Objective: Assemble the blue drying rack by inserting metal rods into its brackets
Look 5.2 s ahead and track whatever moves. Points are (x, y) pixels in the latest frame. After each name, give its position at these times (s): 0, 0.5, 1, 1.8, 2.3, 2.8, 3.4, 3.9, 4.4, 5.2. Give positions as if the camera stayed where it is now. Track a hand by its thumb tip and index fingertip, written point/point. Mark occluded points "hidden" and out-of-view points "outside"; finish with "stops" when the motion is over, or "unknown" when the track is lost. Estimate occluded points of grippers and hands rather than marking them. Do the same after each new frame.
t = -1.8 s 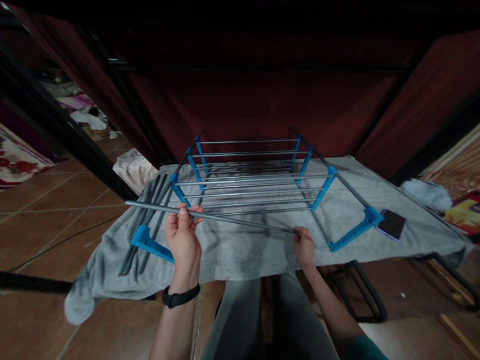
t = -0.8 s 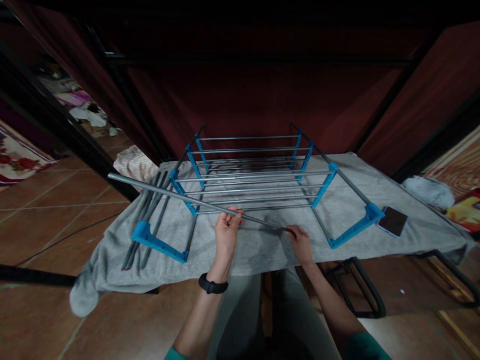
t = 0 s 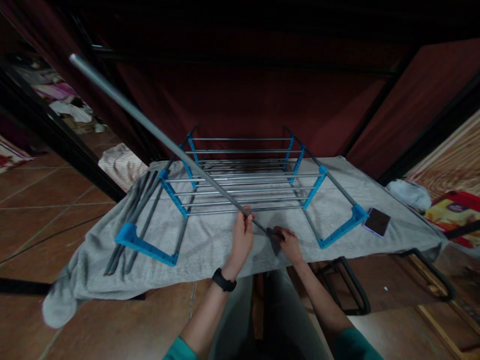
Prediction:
gray metal rod: (206, 179) (285, 166) (270, 221) (246, 230) (247, 230) (251, 231) (251, 233) (250, 232) stops
left hand: (252, 217)/(252, 211) (249, 218)/(254, 210) (226, 234)/(239, 222) (221, 238)/(230, 231) (224, 239)/(234, 230) (220, 239)/(227, 233) (217, 240)/(222, 236) (212, 241)/(212, 235) (207, 236)/(201, 240) (205, 236)/(201, 239)
right hand: (276, 236)/(273, 230) (278, 234)/(274, 230) (279, 234)/(275, 229) (288, 230)/(284, 224) (298, 225)/(298, 229) (297, 226)/(299, 230) (297, 224)/(299, 231) (297, 225)/(300, 231) (296, 224)/(300, 230) (301, 222)/(302, 229)

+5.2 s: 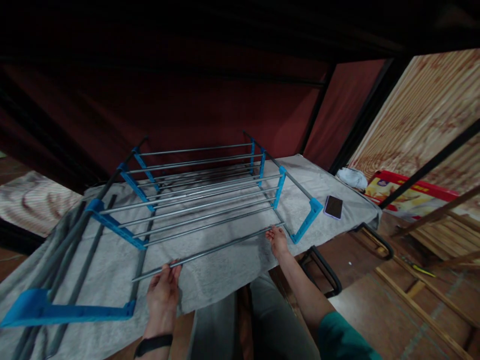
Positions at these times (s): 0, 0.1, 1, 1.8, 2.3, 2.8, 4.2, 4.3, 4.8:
gray metal rod: (221, 247) (222, 247) (219, 247) (218, 247) (222, 249) (220, 248) (194, 236) (190, 236) (182, 234)
left hand: (170, 267)/(165, 273) (169, 268)/(164, 273) (154, 270)/(151, 273) (140, 275)/(119, 280) (143, 274)/(124, 282) (145, 269)/(144, 274) (177, 237)/(173, 237) (182, 237)/(178, 236) (206, 234)/(200, 231)
right hand: (272, 224)/(275, 231) (273, 224)/(275, 231) (273, 226)/(276, 230) (273, 229)/(283, 225) (273, 231)/(284, 224) (273, 231)/(283, 225) (268, 231)/(272, 228) (268, 230)/(271, 228) (262, 231)/(264, 229)

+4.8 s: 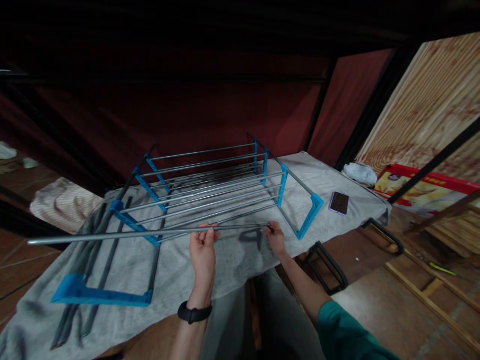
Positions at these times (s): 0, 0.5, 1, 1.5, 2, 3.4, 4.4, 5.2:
gray metal rod: (191, 230) (193, 223) (186, 219) (182, 192) (247, 177) (222, 247) (222, 243) (230, 245)
left hand: (213, 229)/(208, 227) (225, 226)/(225, 224) (223, 226)/(223, 219) (226, 225)/(224, 216) (229, 233)/(231, 221) (195, 266)/(204, 253) (170, 265)/(157, 259) (163, 269)/(150, 274)
right hand: (266, 228)/(268, 225) (262, 231)/(261, 228) (258, 234)/(257, 233) (261, 235)/(257, 234) (261, 233)/(257, 233) (276, 223)/(277, 222) (278, 224)/(287, 222) (276, 225)/(289, 221)

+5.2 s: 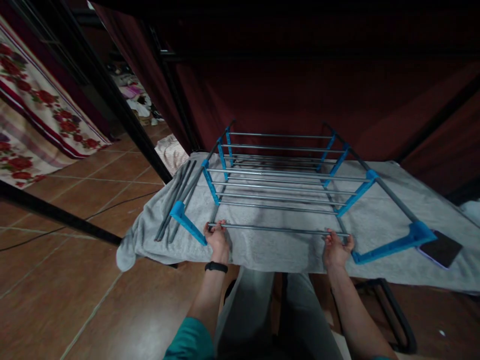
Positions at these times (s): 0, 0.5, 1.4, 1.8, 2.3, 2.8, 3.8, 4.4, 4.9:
left hand: (220, 223)/(210, 222) (222, 223)/(216, 224) (223, 225)/(222, 224) (224, 223)/(223, 225) (232, 222)/(231, 227) (243, 233)/(248, 225) (244, 233)/(250, 227) (242, 233)/(248, 225) (237, 228)/(244, 221)
right hand: (332, 232)/(349, 235) (333, 232)/(350, 235) (331, 233)/(342, 236) (331, 232)/(337, 237) (332, 231)/(335, 237) (332, 233)/(336, 237) (335, 234)/(336, 236) (334, 230)/(337, 239) (333, 234)/(334, 242)

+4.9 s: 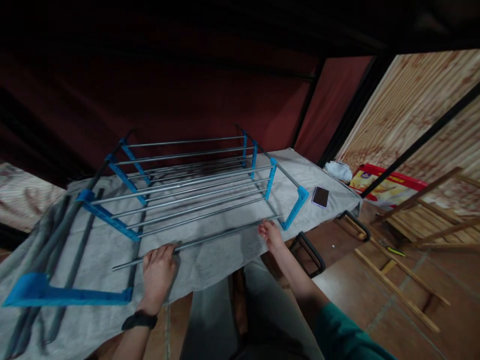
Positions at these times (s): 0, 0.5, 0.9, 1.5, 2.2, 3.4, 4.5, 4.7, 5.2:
gray metal rod: (211, 238) (218, 242) (219, 243) (219, 245) (220, 247) (221, 254) stops
left hand: (170, 259)/(178, 247) (174, 260)/(184, 250) (176, 261)/(186, 251) (181, 262)/(190, 253) (213, 256)/(215, 250) (220, 259)/(220, 256) (130, 302)/(129, 291) (128, 303)/(129, 290) (132, 301)/(132, 292)
right hand: (263, 219)/(266, 224) (267, 228)/(271, 233) (269, 229)/(273, 233) (272, 229)/(274, 232) (289, 232)/(290, 228) unknown

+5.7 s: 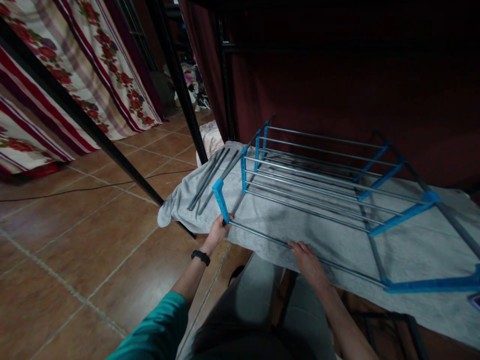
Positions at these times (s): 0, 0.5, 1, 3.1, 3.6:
right hand: (295, 252)/(287, 246) (295, 252)/(287, 246) (295, 252)/(287, 245) (383, 284)/(387, 287) (383, 283)/(386, 291)

